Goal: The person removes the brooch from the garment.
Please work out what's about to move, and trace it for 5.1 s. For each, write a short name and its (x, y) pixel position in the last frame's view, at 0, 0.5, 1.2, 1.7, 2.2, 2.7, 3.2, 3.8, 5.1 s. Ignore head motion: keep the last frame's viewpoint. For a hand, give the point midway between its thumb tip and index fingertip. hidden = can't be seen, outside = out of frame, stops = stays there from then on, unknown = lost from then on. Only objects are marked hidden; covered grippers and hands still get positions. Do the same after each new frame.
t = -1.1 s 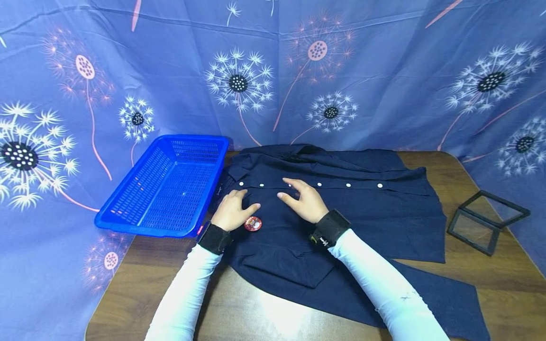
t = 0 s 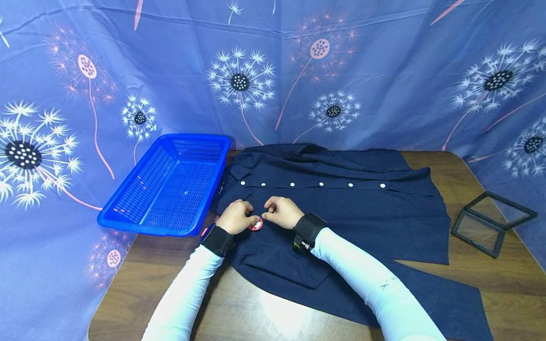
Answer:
right hand: (269, 213) (269, 219) (268, 221) (266, 223) (265, 222) (264, 221) (264, 220) (264, 221) (262, 223)

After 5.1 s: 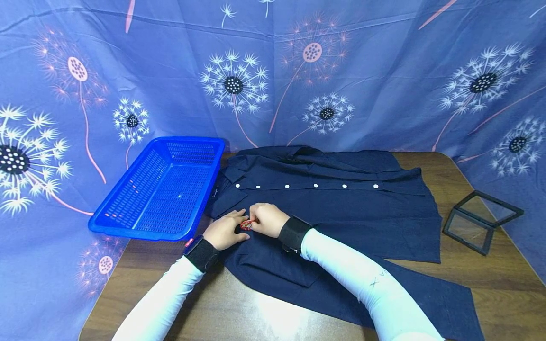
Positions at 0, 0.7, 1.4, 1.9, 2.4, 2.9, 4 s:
round red pin badge: (247, 224) (246, 226) (247, 230) (247, 231) (248, 232) stops
right hand: (257, 225) (257, 230) (259, 235) (260, 236) (259, 238) stops

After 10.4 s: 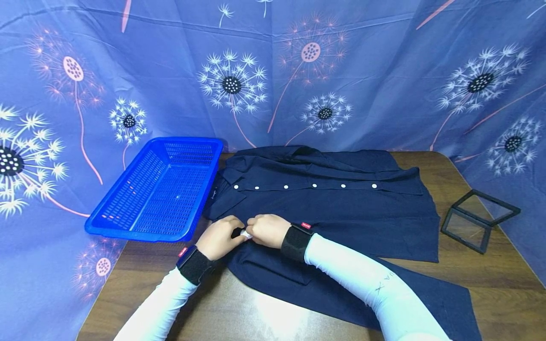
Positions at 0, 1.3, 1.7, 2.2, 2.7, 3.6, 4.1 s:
right hand: (256, 238) (256, 228) (258, 228) (257, 227) (256, 227) (256, 230) (256, 232)

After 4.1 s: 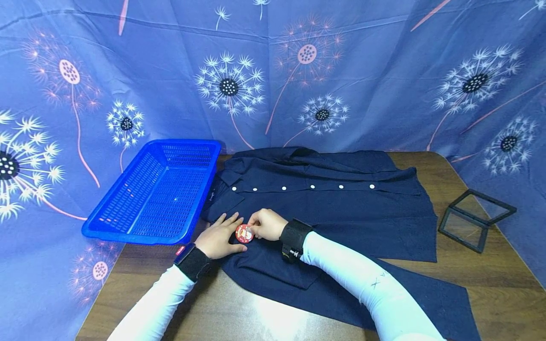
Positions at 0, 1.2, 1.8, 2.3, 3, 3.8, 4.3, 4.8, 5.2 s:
round red pin badge: (245, 234) (250, 231) (269, 217) (286, 208) (313, 185) (313, 175) (312, 174) (309, 174) (303, 178)
right hand: (254, 234) (260, 231) (280, 217) (298, 209) (325, 185) (325, 177) (325, 176) (323, 177) (317, 181)

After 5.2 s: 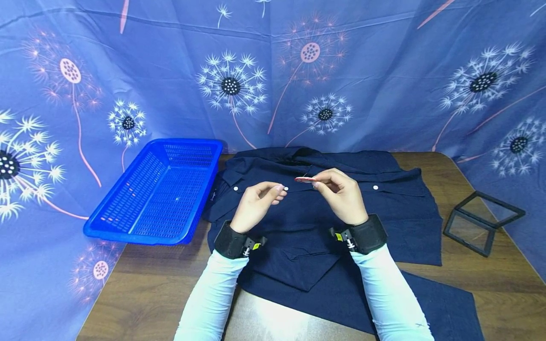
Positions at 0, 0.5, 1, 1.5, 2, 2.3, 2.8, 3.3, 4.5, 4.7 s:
round red pin badge: (305, 179) (297, 187) (292, 190) (290, 191) (289, 190) (289, 189) (290, 191) (291, 193) (294, 198) (293, 198)
left hand: (288, 188) (290, 190) (291, 192) (288, 193) (287, 193) (286, 193) (287, 195) (289, 196) (292, 201) (292, 200)
right hand: (319, 182) (311, 188) (307, 192) (304, 195) (303, 192) (308, 185) (311, 183) (307, 188) (303, 194) (303, 194)

